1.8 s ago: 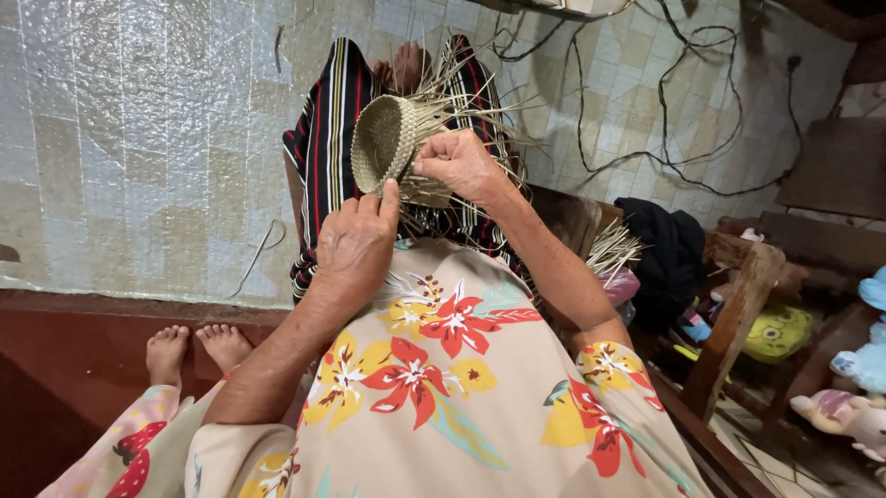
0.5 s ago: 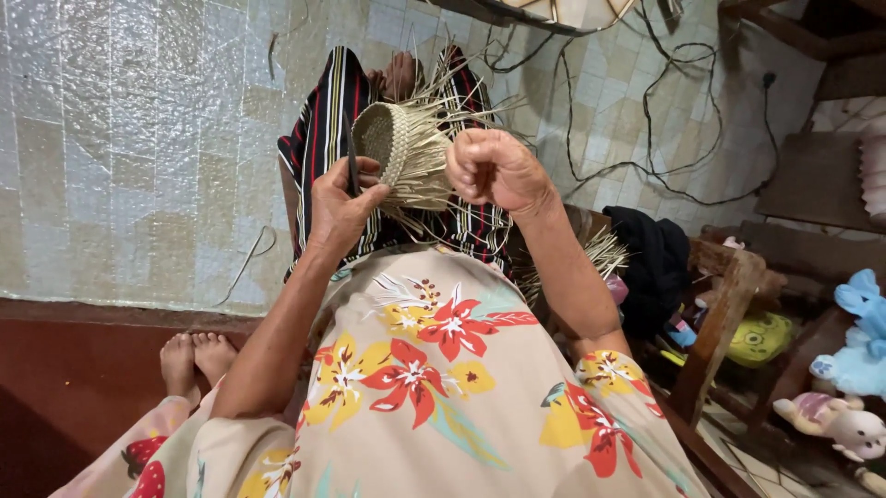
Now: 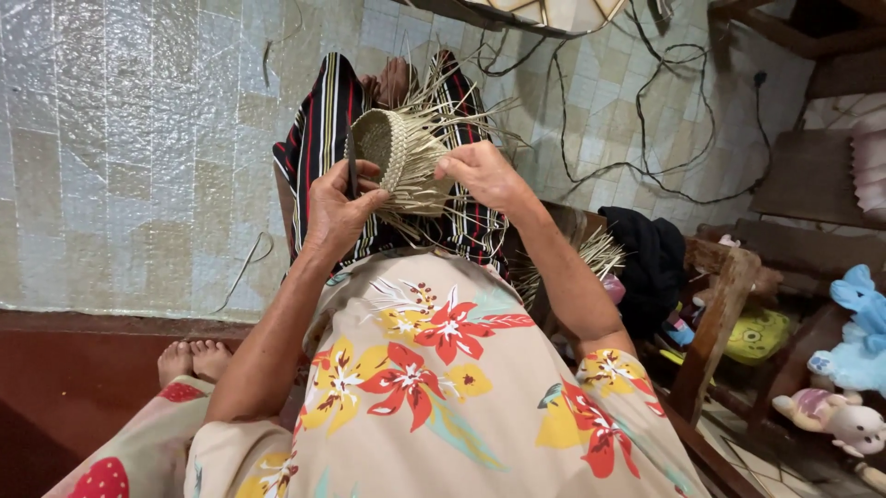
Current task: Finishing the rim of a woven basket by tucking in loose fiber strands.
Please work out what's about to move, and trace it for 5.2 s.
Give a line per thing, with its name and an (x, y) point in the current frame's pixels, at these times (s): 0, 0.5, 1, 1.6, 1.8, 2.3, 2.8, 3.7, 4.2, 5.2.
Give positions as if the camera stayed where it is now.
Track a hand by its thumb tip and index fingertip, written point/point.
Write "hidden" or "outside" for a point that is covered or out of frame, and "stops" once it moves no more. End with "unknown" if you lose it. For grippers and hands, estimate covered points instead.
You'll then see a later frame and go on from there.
thin dark weaving tool: (352, 167) (358, 168) (390, 187) (396, 182) (398, 181) (387, 187) (377, 192) (352, 175) (365, 173) (396, 181)
left hand: (388, 193)/(377, 168) (393, 197)/(381, 171) (352, 224)/(365, 170) (374, 228)/(386, 189) (376, 225)/(388, 190) (382, 219)/(394, 184) (371, 213)/(379, 178) (385, 199)/(377, 180) (385, 205)/(379, 187) (375, 237)/(386, 194)
right hand: (442, 166)/(435, 178) (413, 191)/(412, 186) (410, 177)/(407, 174) (410, 172)/(408, 167) (410, 174)/(408, 169) (413, 174)/(411, 174) (464, 153)/(458, 164) (423, 179)/(421, 184) (403, 195)/(404, 192) (408, 178)/(406, 170)

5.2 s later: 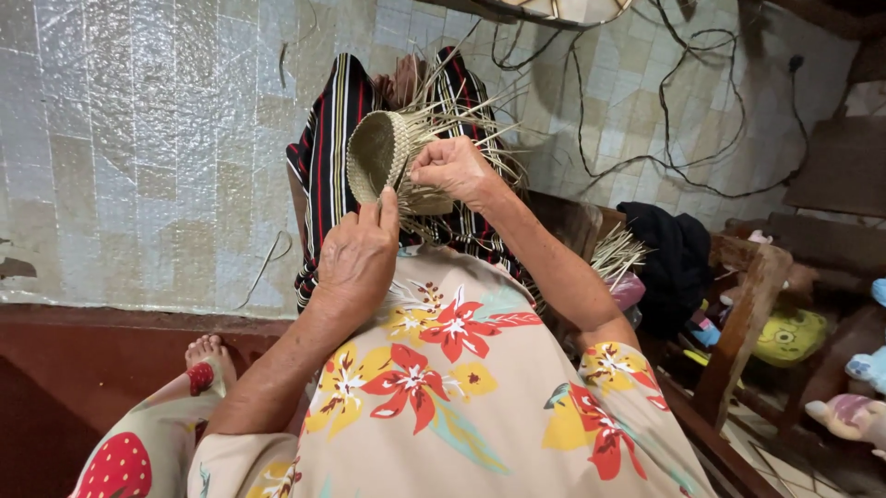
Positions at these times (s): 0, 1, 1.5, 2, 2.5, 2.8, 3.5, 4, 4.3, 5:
thin dark weaving tool: (397, 181) (373, 176) (360, 174) (355, 175) (364, 168) (386, 182) (404, 186) (387, 182) (377, 180) (353, 174)
left hand: (377, 237)/(387, 194) (390, 232)/(398, 196) (387, 211)/(373, 175) (389, 205)/(382, 178) (382, 205)/(366, 172) (365, 235)/(370, 184) (383, 239)/(397, 196) (393, 234)/(402, 195) (377, 231)/(395, 190) (393, 202)/(385, 180)
right hand: (409, 178)/(407, 170) (413, 189)/(413, 193) (460, 146)/(461, 168) (425, 183)/(423, 186) (412, 186)/(409, 183) (416, 180)/(410, 175) (415, 179)/(411, 174) (417, 184)/(415, 184) (424, 180)/(420, 174) (428, 178)/(425, 183)

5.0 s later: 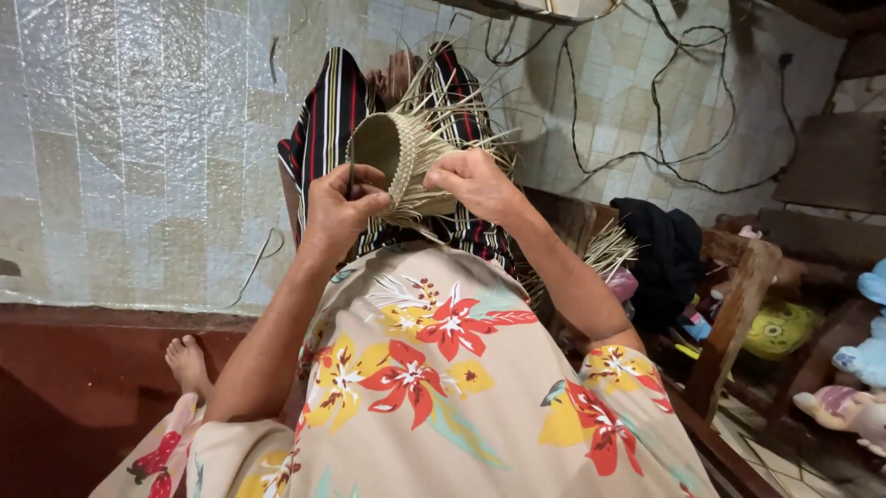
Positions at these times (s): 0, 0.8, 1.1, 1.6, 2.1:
thin dark weaving tool: (350, 169) (358, 162) (397, 174) (399, 179) hidden
left hand: (390, 197)/(382, 174) (376, 204)/(357, 154) (360, 230)/(377, 173) (377, 230)/(386, 191) (379, 212)/(391, 180)
right hand: (427, 173)/(423, 178) (412, 182)/(408, 178) (414, 174)/(409, 171) (413, 167)/(410, 164) (423, 163)/(423, 184)

